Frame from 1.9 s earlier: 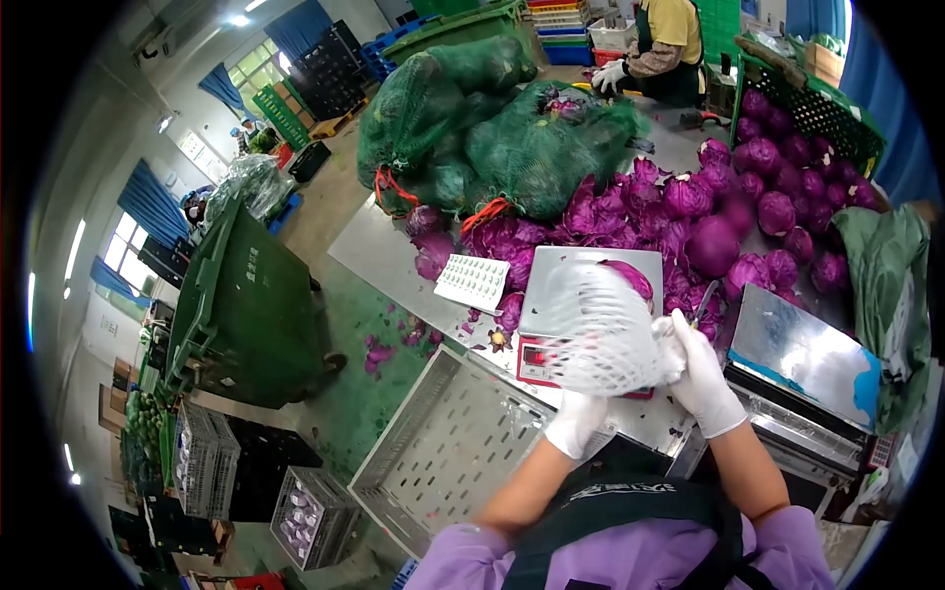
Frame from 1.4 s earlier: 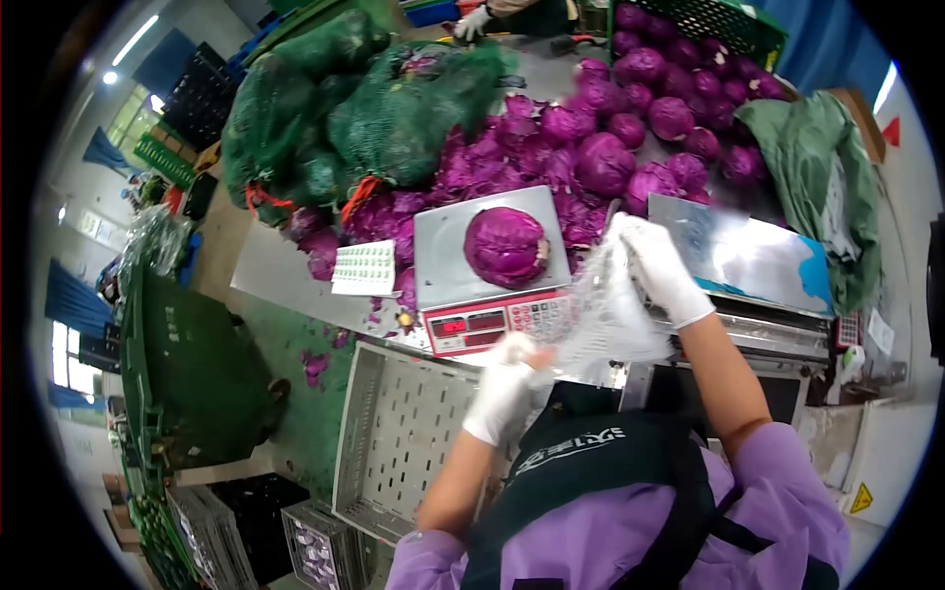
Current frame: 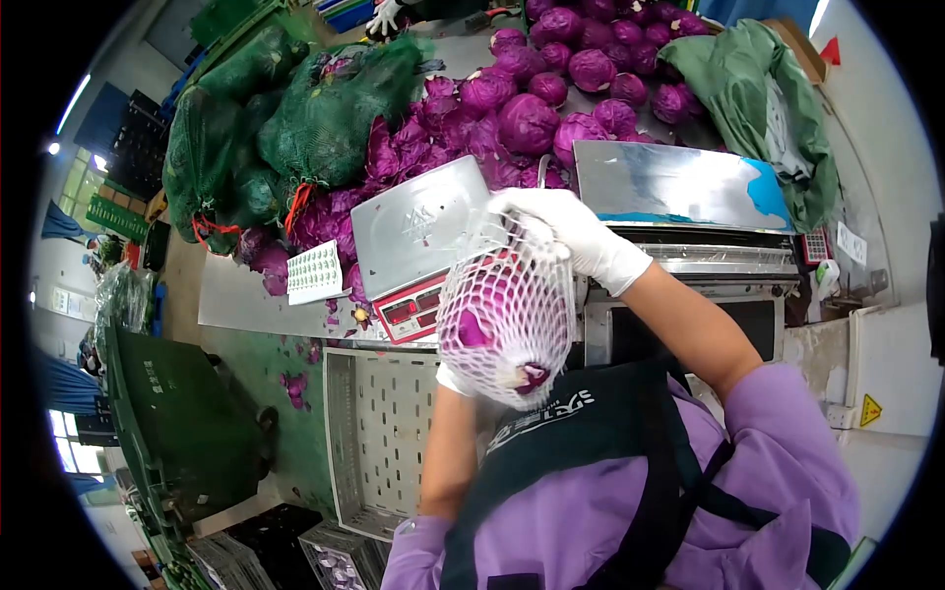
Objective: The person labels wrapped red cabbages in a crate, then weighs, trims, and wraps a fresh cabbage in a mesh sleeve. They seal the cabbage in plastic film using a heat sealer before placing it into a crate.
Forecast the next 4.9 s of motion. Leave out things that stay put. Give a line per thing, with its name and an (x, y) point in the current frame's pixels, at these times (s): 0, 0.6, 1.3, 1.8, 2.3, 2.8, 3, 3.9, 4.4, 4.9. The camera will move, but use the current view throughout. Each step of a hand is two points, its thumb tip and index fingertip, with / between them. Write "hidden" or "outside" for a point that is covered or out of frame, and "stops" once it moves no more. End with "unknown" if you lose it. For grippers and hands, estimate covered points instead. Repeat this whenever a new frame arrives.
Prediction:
red cabbage: (505, 324) (643, 258) (747, 176) (735, 176) (733, 179) (720, 184) stops
white foam mesh sleeve: (505, 317) (616, 255) (731, 177) (724, 179) (724, 180) (714, 184) (714, 179) stops
clear plastic film: hidden hidden hidden hidden hidden hidden hidden hidden (734, 260) (820, 111)
left hand: (504, 318)/(488, 286) (532, 242)/(570, 223) (711, 167)/(698, 162) (699, 177)/(681, 163) (702, 151)/(695, 165) (682, 156)/(680, 175) (673, 147)/(666, 156) (608, 253)/(638, 228) (652, 247)/(650, 255) (736, 22)/(715, 18)
right hand: (514, 205)/(498, 223) (671, 285)/(670, 202) (771, 169)/(771, 180) (765, 178)/(768, 187) (754, 168)/(749, 178) (751, 179)/(744, 192) (755, 175)/(745, 183) (795, 253)/(780, 236) (793, 272)/(787, 264) (879, 145)/(863, 130)

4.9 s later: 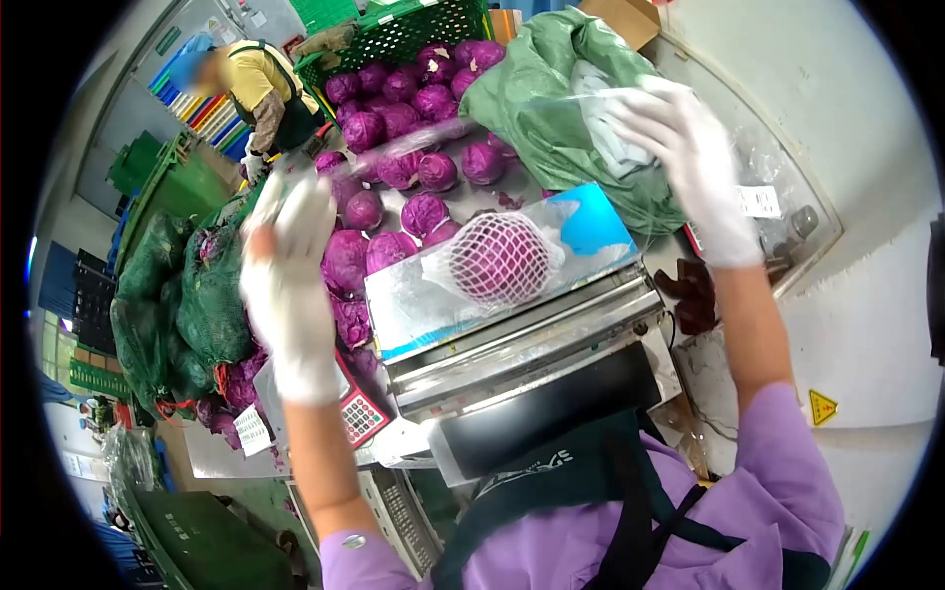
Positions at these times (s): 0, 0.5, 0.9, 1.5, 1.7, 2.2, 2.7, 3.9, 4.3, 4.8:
red cabbage: (499, 258) (503, 272) (519, 368) (520, 451) (519, 446) (485, 465) (460, 455) (372, 511) (318, 517) (317, 496)
white foam mesh sleeve: (498, 258) (503, 272) (519, 368) (520, 451) (519, 446) (485, 465) (460, 455) (372, 511) (318, 517) (317, 496)
clear plastic film: (472, 170) (499, 259) (520, 376) (530, 450) (522, 447) (485, 463) (458, 457) (370, 513) (316, 518) (316, 496)
left hand: (253, 228)/(288, 187) (472, 287)/(457, 248) (464, 338)/(498, 367) (468, 492)/(474, 493) (429, 467)/(442, 473) (385, 483)/(397, 487) (428, 427)/(438, 428) (347, 527)/(361, 498) (311, 535)/(315, 511) (312, 507)/(323, 510)
right hand: (672, 98)/(639, 92) (535, 263)/(516, 222) (552, 316)/(534, 360) (617, 420)/(612, 424) (602, 373)/(597, 380) (572, 375)/(577, 380) (464, 420)/(459, 417) (390, 489)/(384, 486) (405, 471)/(408, 474) (400, 474)/(412, 475)

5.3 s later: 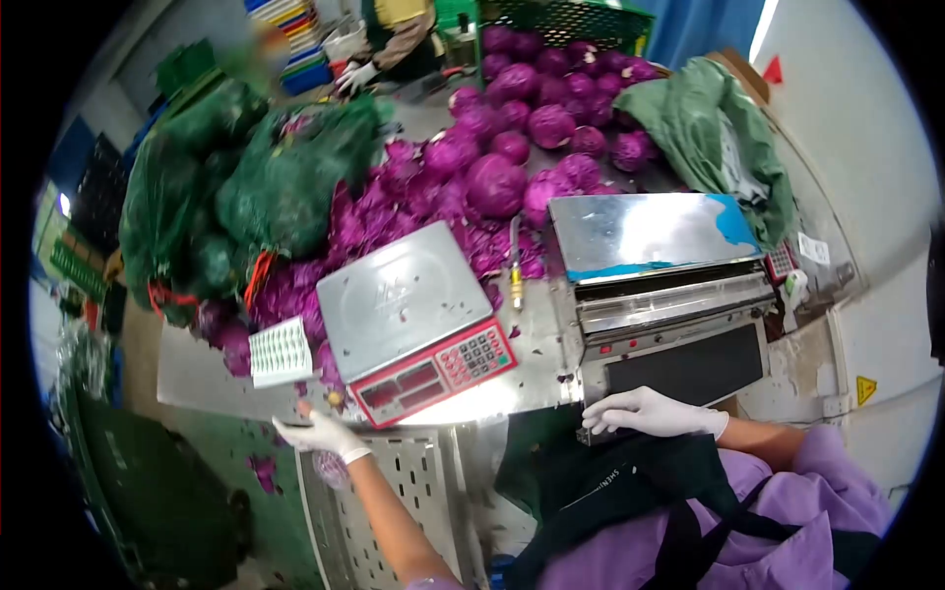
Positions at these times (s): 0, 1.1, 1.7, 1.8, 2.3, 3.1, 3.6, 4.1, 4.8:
red cabbage: (495, 184) (483, 179) (579, 182) (609, 180) (611, 204) (419, 278) (437, 270) (422, 271) (411, 281)
white foam mesh sleeve: hidden hidden hidden hidden hidden hidden hidden (739, 201) (680, 408)
left hand: (302, 404)/(279, 420) (470, 153)/(469, 168) (562, 167)/(587, 165) (587, 160)/(603, 160) (679, 242)/(596, 194) (409, 288)/(376, 284) (429, 265)/(418, 257) (429, 273)/(385, 272) (609, 263)/(612, 242)
right hand: (606, 416)/(589, 415) (757, 243)/(746, 243) (722, 204)/(708, 154) (720, 196)/(697, 146) (670, 184)/(617, 189) (461, 301)/(440, 246) (748, 178)/(746, 180) (749, 210)/(740, 200) (629, 287)/(623, 273)

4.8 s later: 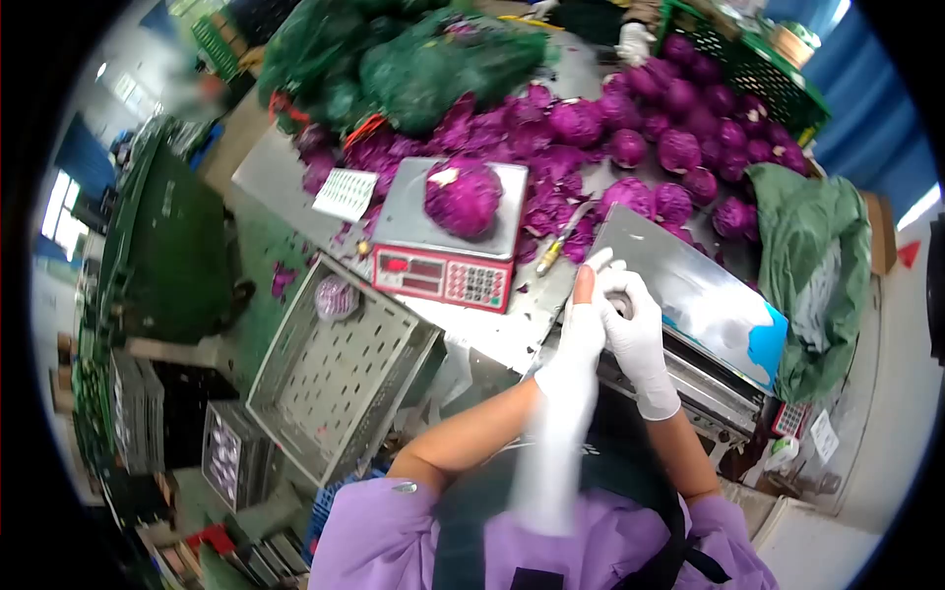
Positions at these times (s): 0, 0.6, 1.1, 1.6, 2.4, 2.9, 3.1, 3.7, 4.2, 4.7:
red cabbage: (462, 196) (462, 196) (462, 196) (462, 196) (442, 185) (523, 266) (582, 306) (629, 333) (736, 287) (729, 292)
white foam mesh sleeve: (558, 428) (575, 371) (472, 378) (481, 345) (418, 227) (551, 312) (584, 304) (631, 335) (737, 285) (726, 286)
left hand: (587, 269)/(612, 260) (492, 292)/(534, 295) (476, 256)/(501, 279) (388, 262)/(427, 262) (454, 237)/(457, 216) (488, 253)/(530, 246) (534, 280)/(581, 279) (594, 293)/(638, 302) (719, 265)/(710, 249) (703, 234)/(687, 224)
right hand: (594, 302)/(598, 287) (595, 260)/(578, 270) (528, 353)/(520, 349) (531, 366)/(521, 365) (446, 200)/(429, 201) (578, 298)/(560, 297) (643, 224)/(608, 221) (712, 271)/(697, 289) (786, 298)/(775, 273) (763, 286)/(758, 272)

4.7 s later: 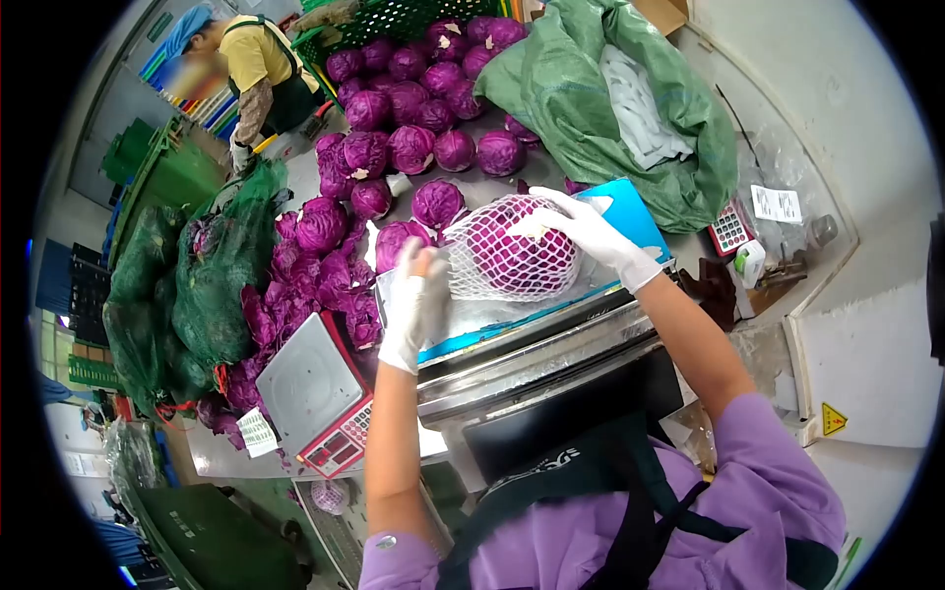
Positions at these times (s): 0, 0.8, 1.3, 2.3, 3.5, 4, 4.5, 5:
red cabbage: (521, 246) (533, 258) (533, 258) (532, 267) (557, 449) (507, 472) (463, 465) (465, 508)
white foam mesh sleeve: (509, 249) (530, 264) (530, 264) (533, 266) (558, 451) (507, 474) (463, 466) (464, 510)
clear plastic film: hidden hidden (553, 329) (526, 267) (561, 442) (525, 463) (471, 460) (466, 507)
left hand: (427, 252)/(426, 240) (427, 390)/(438, 353) (455, 378)/(460, 363) (485, 266)/(475, 247) (473, 489)/(484, 493) (394, 492)/(401, 494) (430, 442)/(438, 451) (426, 441)/(429, 433)
right hand: (538, 213)/(530, 197) (666, 284)/(652, 257) (653, 304)/(646, 294) (587, 287)/(556, 215) (647, 400)/(641, 404) (635, 391)/(636, 389) (517, 415)/(512, 411) (450, 468)/(441, 460)

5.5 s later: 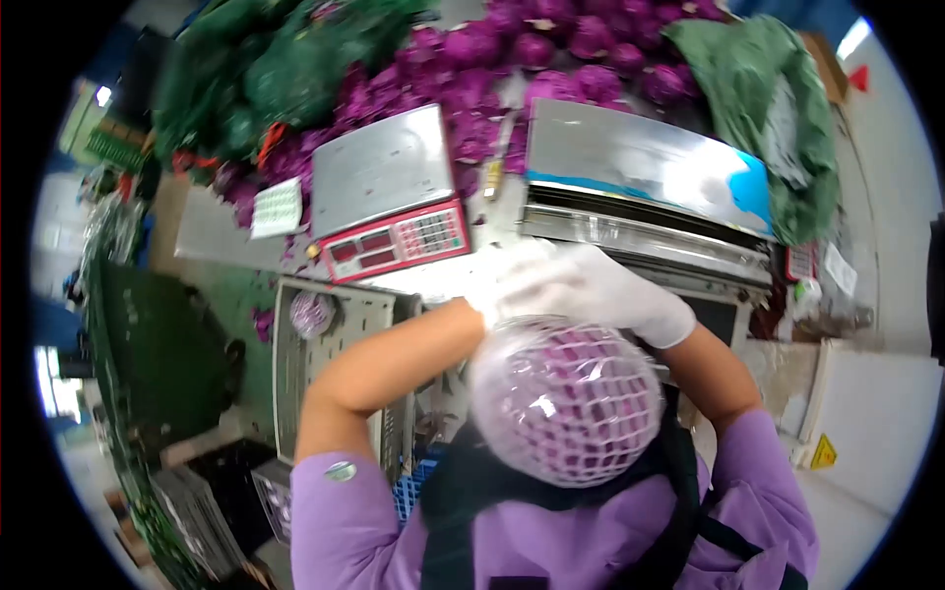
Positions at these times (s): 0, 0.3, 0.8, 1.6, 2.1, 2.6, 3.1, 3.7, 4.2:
red cabbage: (567, 401) (557, 354) (313, 366) (314, 360) (307, 358) stops
white foam mesh sleeve: (567, 401) (557, 354) (313, 366) (314, 360) (307, 358) stops
clear plastic film: (567, 401) (557, 354) (313, 366) (314, 360) (307, 358) stops
red cabbage: (552, 91) (552, 91) (552, 91) (552, 91) (552, 91) (552, 91) (558, 100) (515, 58) (467, 79)
left hand: (579, 316)/(600, 282) (457, 326)/(529, 316) (299, 389)/(304, 378) (315, 377)/(307, 383) (300, 368)/(300, 381) (249, 268)/(246, 277) (567, 81)/(537, 70) (485, 34)/(506, 44) (472, 94)/(411, 60)
right hand: (527, 314)/(492, 311) (559, 272)/(509, 292) (492, 287)/(478, 300) (427, 324)/(435, 327) (443, 330)/(444, 326) (499, 315)/(495, 302) (663, 226)/(658, 206) (682, 147)/(669, 128) (502, 59)/(511, 40)

